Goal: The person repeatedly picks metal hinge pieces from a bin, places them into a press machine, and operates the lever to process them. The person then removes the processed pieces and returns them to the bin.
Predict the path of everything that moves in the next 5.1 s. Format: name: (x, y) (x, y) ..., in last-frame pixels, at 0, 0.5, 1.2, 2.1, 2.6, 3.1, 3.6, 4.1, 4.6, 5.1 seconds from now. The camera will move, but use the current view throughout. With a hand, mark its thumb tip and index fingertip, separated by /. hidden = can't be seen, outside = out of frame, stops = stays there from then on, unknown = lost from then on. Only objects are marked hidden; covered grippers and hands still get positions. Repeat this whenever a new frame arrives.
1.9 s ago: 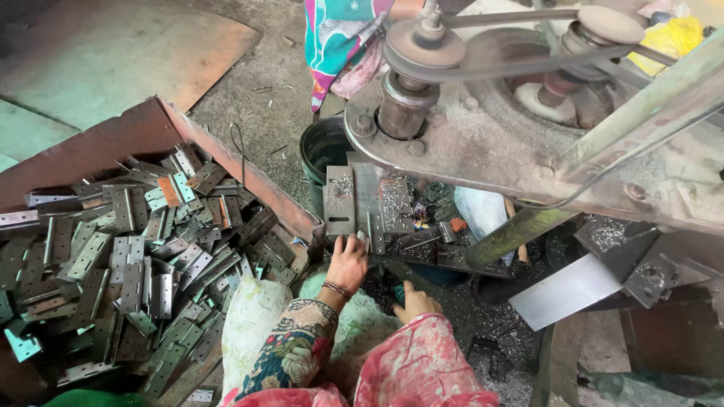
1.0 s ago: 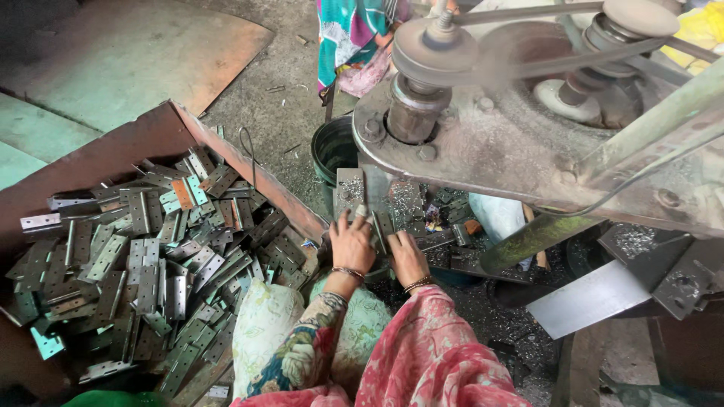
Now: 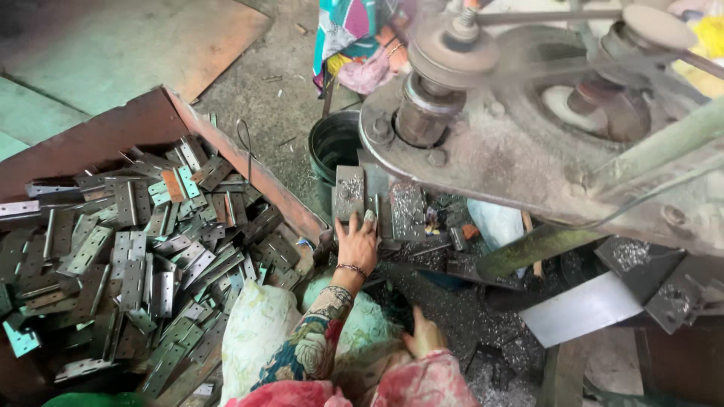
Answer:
press lever with green cloth grip: (398, 311) (400, 309) (399, 300) (402, 311) (420, 295) (427, 295) (427, 294) (421, 295) (414, 307) (410, 305)
steel hinge: (378, 211) (378, 200) (377, 183) stops
steel hinge: hidden hidden hidden hidden (178, 330) (169, 344) (182, 334) (169, 326) (318, 220) (372, 230)
left hand: (378, 236)/(376, 216) (372, 225)/(373, 210) (372, 219)/(371, 207) (376, 222)/(373, 206) (247, 293)/(236, 274) (199, 347)/(191, 327) (190, 329)/(169, 321) (187, 319)/(166, 310) (325, 221)/(323, 200) (377, 244)/(370, 226)
right hand: (403, 331)/(416, 298) (400, 333)/(412, 308) (397, 318)/(414, 300) (398, 328)/(417, 304) (417, 311)/(431, 282) (425, 309)/(439, 281) (423, 308)/(439, 280) (418, 311)/(432, 285) (407, 320)/(423, 291) (402, 319)/(418, 294)

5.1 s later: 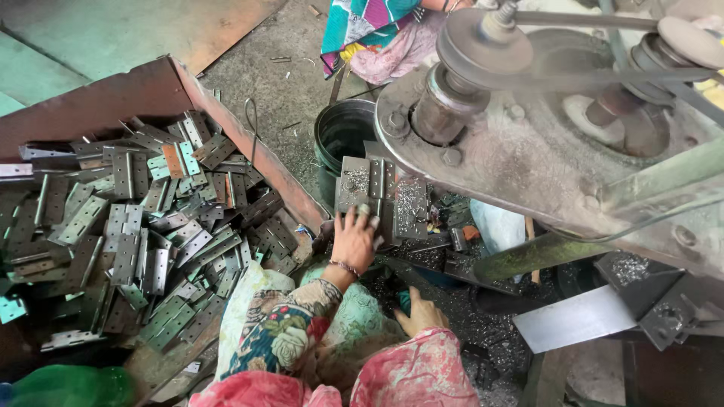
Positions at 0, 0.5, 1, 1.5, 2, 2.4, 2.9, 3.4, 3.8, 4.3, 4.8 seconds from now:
press lever with green cloth grip: (404, 300) (390, 311) (391, 313) (391, 310) (392, 313) (400, 313) (404, 296) (402, 292) (400, 289) (398, 284) (386, 313)
steel hinge: (381, 179) (379, 172) (377, 164) (379, 158) hidden hidden hidden hidden hidden hidden hidden
steel hinge: (376, 222) (381, 211) (381, 202) (381, 194) (380, 182) (381, 189) (383, 230) (402, 254) (392, 222) (380, 222) (380, 215)
left hand: (377, 236)/(372, 218) (377, 236)/(374, 223) (379, 223)/(376, 209) (376, 208)/(376, 191) (378, 200)/(377, 186) (374, 208)/(375, 190) (370, 255)/(374, 235) (384, 249)/(382, 241) (360, 218)/(363, 202) (376, 250)/(372, 239) (380, 239)/(375, 233)
right hand: (396, 312)/(413, 289) (386, 328)/(406, 305) (391, 328)/(407, 305) (390, 327)/(408, 304) (389, 327)/(406, 304) (393, 328)/(408, 305) (397, 307)/(414, 282) (417, 260)/(423, 242) (408, 240)/(415, 224) (391, 278)/(396, 257) (389, 329)/(404, 304)

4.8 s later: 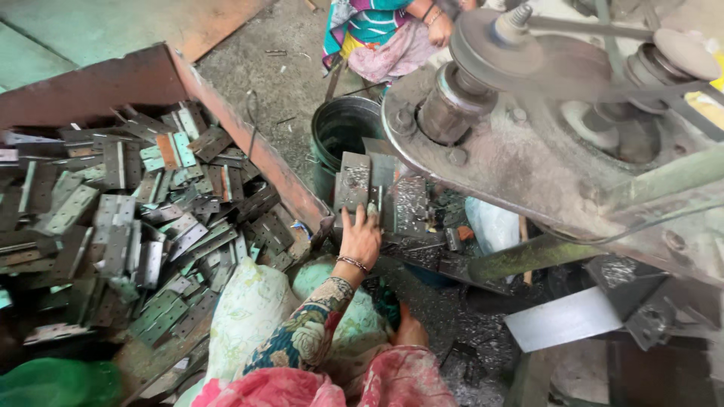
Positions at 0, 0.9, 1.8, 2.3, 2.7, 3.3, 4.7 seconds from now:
press lever with green cloth grip: (386, 305) (403, 301) (392, 294) (395, 302) (411, 297) (415, 286) (410, 293)
steel hinge: (381, 208) (384, 195) (383, 176) (389, 170) (385, 173) stops
steel hinge: hidden hidden hidden hidden hidden (171, 298) (163, 260)
left hand: (382, 232)/(377, 226) (377, 217)/(379, 200) (379, 209)/(376, 195) (379, 204)/(377, 195) (369, 218)/(377, 195) (186, 319)/(179, 291) (173, 283)/(174, 257)
right hand: (389, 321)/(404, 296) (397, 315)/(411, 294) (393, 316)/(408, 292) (387, 321)/(406, 300) (403, 309)/(419, 287) (413, 301)/(427, 277) (404, 306)/(419, 280)

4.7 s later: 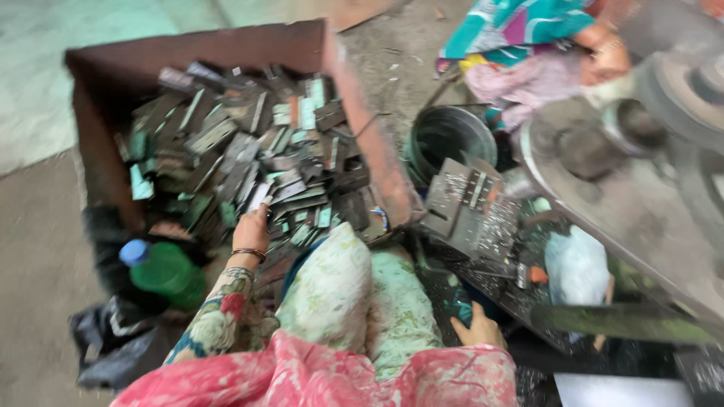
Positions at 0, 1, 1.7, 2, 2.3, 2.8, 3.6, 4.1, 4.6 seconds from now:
press lever with green cloth grip: (463, 310) (460, 306) (440, 313) (453, 312) (445, 314) (448, 318) (439, 314) stops
steel hinge: (259, 199) (470, 222) (468, 220) (470, 213) (470, 207) (476, 204) (472, 210) (477, 197) (475, 192)
left hand: (260, 221)/(268, 200) (460, 241)/(462, 220) (456, 236)/(459, 220) (456, 227)/(457, 218) (456, 226)/(456, 217) (457, 225)/(459, 216) (457, 233)/(460, 218) (458, 225)/(459, 212) (457, 219)/(459, 209)
right hand: (452, 320)/(474, 301) (451, 317)/(472, 300) (433, 329)/(455, 313) (444, 327)/(464, 309) (442, 328)/(463, 313) (438, 329)/(461, 316) (437, 329)/(459, 311) (431, 329)/(453, 319) (438, 327)/(458, 310)

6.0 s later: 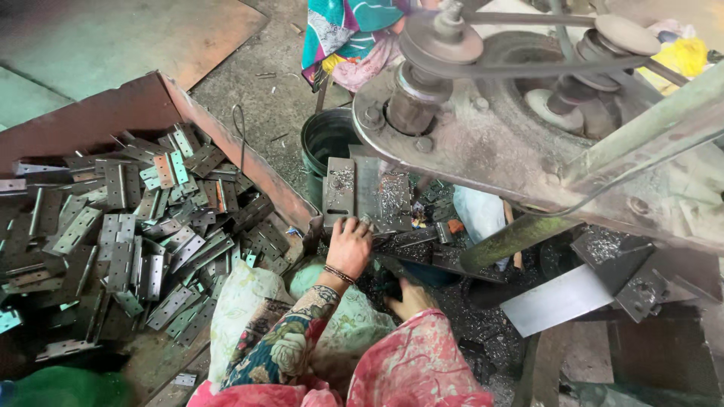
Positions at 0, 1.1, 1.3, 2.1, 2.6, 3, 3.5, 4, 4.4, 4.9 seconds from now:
press lever with green cloth grip: (390, 286) (398, 281) (400, 280) (392, 301) (398, 296) (394, 304) (392, 302) (389, 302) (402, 303) (409, 293)
steel hinge: (368, 230) (371, 211) (373, 211) (373, 208) (373, 198) (372, 198) (373, 185) (373, 187) (374, 180) (370, 175)
left hand: (365, 242)/(367, 231) (361, 237)/(362, 221) (371, 235)/(366, 231) (373, 232)/(366, 230) (374, 223)/(369, 223) (370, 219)/(367, 218) (370, 214)/(366, 211) (373, 220)/(368, 215) (373, 212)/(369, 208) (361, 211)/(364, 197)
right hand: (387, 298)/(401, 282) (379, 245)/(377, 233) (394, 282)/(401, 265) (394, 318)/(408, 295) (396, 313)/(408, 292) (396, 318)/(408, 290) (390, 318)/(407, 297) (391, 322)/(408, 298) (398, 320)/(411, 295) (403, 308)/(418, 282)

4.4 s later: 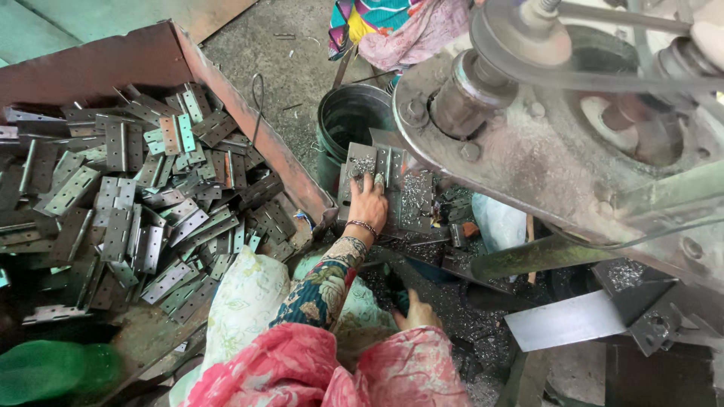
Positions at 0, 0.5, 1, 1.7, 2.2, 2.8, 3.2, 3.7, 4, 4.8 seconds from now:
press lever with green cloth grip: (400, 298) (409, 289) (412, 275) (417, 276) (419, 274) (419, 273) (416, 273) (414, 277) (409, 281) (402, 285)
steel hinge: hidden hidden (161, 286) (169, 280) (179, 268) (182, 267) (182, 277) (180, 277) (179, 278) (189, 245)
left hand: (383, 203)/(379, 198) (372, 201)/(376, 186) (197, 273)/(194, 258) (197, 288)/(183, 264) (191, 287)/(192, 265) (194, 283)/(198, 259) (205, 310)/(202, 281) (189, 311)/(184, 288) (189, 309)/(190, 288) (192, 238)/(168, 221)
right hand: (395, 316)/(411, 291) (402, 304)/(420, 278) (411, 293)/(424, 266) (415, 291)/(429, 266) (416, 290)/(431, 265) (417, 288)/(432, 264) (413, 288)/(427, 265) (411, 291)/(425, 266) (405, 296)/(420, 270) (397, 299)/(413, 274)

